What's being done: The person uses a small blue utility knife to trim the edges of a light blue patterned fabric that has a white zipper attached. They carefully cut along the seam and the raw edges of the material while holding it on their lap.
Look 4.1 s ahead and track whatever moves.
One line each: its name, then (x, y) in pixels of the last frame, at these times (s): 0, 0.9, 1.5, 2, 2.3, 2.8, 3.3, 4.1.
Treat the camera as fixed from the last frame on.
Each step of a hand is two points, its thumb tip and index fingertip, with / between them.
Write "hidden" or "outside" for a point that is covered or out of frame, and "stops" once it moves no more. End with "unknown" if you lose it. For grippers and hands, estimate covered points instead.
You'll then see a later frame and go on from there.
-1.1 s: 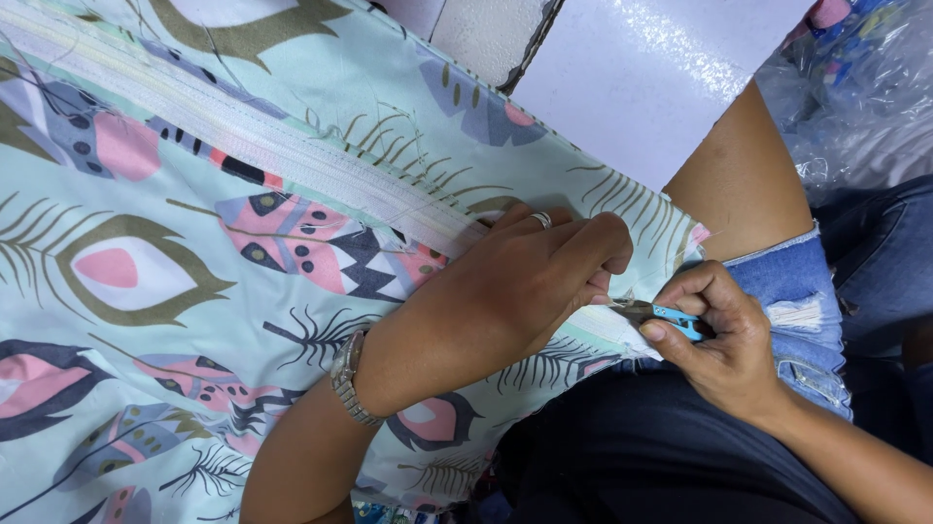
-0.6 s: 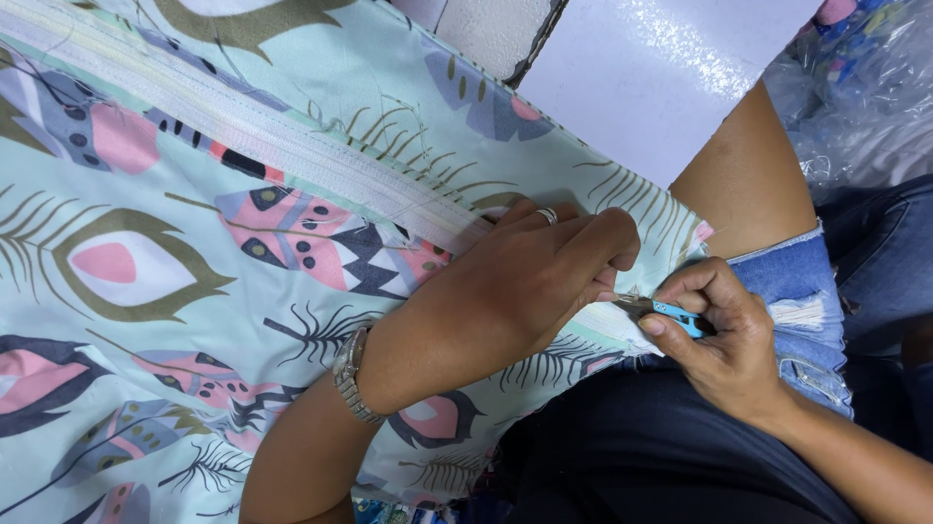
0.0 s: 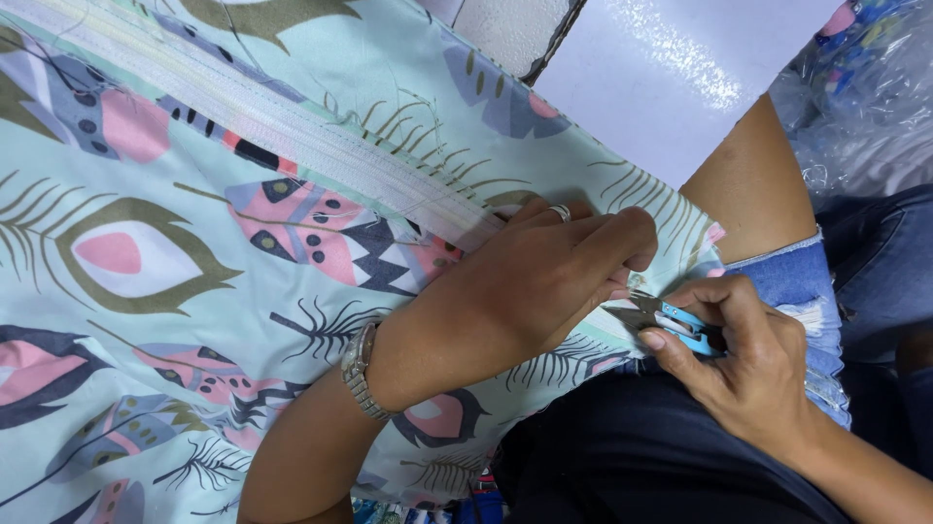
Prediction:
blue thread snips: (671, 322) (672, 313) (670, 313) (669, 314) (670, 315) (665, 311) (671, 316) (652, 305)
left hand: (622, 277)/(621, 282) (616, 269)/(616, 280) (618, 274)/(615, 275) (617, 272)/(615, 275) (621, 272)/(615, 275) (561, 235)/(585, 243) (536, 234)/(545, 257) (530, 241)/(531, 270)
right hand: (649, 332)/(684, 300) (645, 315)/(668, 299) (644, 317)/(668, 298) (642, 317)/(665, 300) (646, 315)/(666, 304) (645, 311)/(667, 302) (649, 318)/(675, 304) (624, 309)/(658, 297)

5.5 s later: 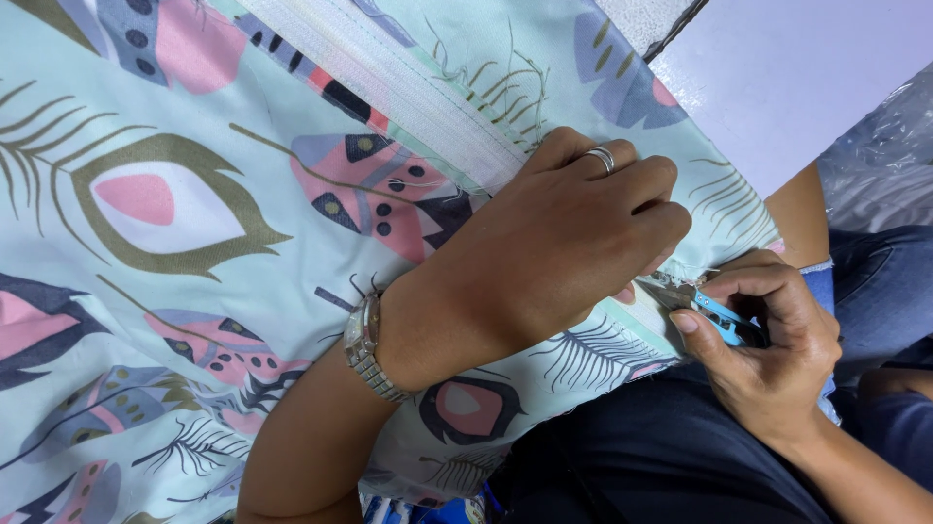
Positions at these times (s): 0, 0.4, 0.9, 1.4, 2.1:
left hand: (618, 250)/(623, 263) (621, 252)/(625, 261) (605, 243)/(634, 252) (617, 220)/(657, 248) (613, 223)/(653, 248)

